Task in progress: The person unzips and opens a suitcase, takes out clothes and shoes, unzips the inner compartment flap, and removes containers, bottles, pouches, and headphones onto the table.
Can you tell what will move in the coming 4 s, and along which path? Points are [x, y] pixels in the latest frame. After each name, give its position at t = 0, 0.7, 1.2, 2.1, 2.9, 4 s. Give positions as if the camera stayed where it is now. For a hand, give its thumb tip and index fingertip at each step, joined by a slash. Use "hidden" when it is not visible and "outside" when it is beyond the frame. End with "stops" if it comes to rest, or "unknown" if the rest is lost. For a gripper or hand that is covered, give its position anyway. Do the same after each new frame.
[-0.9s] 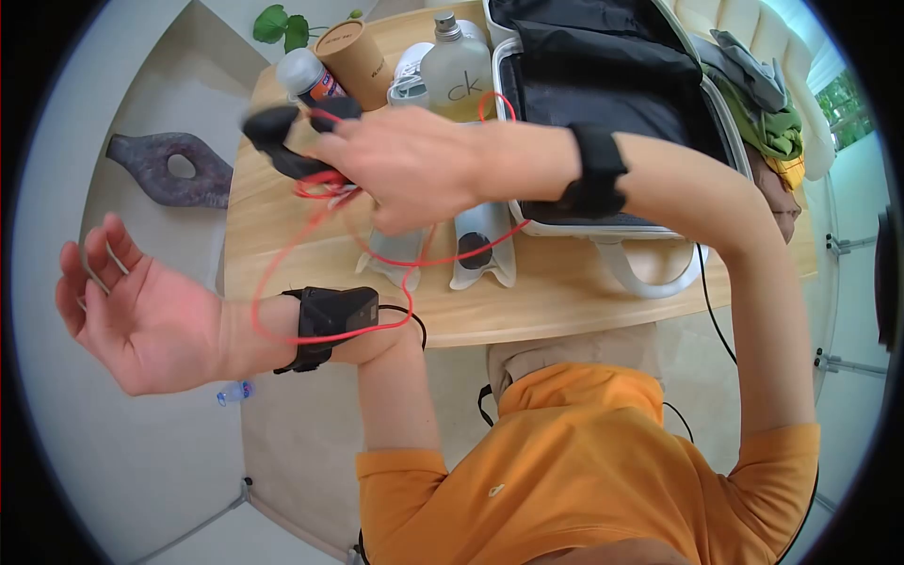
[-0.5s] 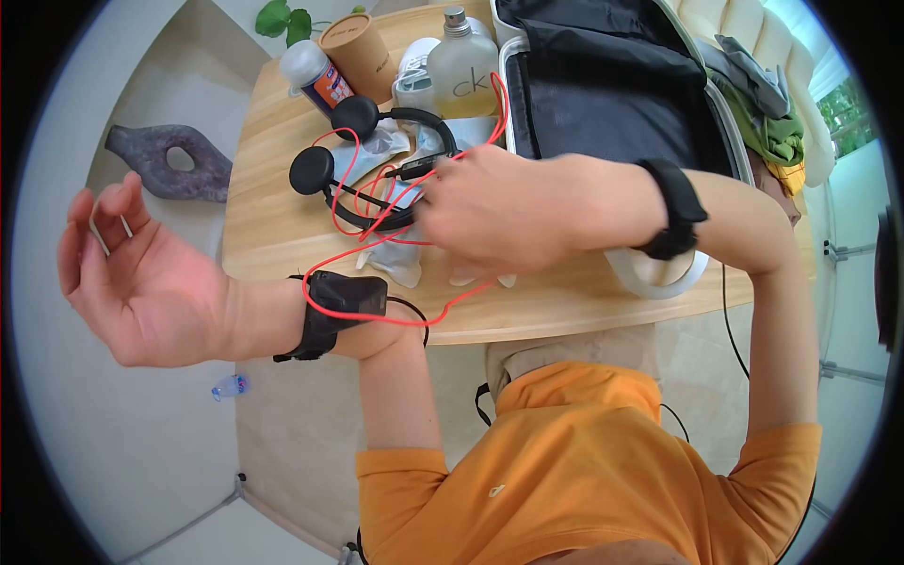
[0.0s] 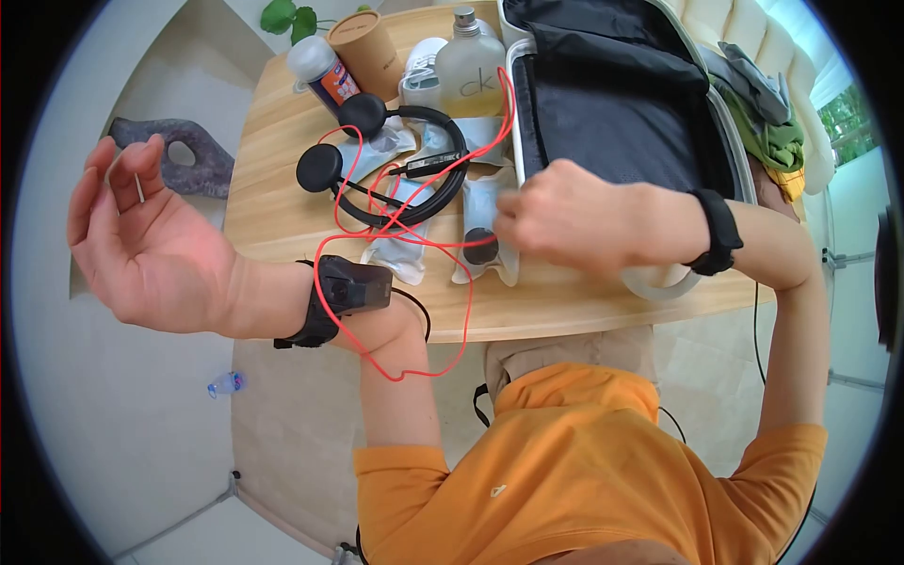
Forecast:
left hand: [98, 207]/[97, 162] [130, 135]/[134, 105] [144, 118]/[148, 96] [159, 100]/[160, 80] [143, 123]/[146, 96] [641, 86]/[651, 50]
right hand: [551, 236]/[531, 220] [504, 181]/[498, 157] [433, 149]/[372, 135] [435, 350]/[464, 291] [397, 68]/[399, 33] [713, 101]/[707, 66]

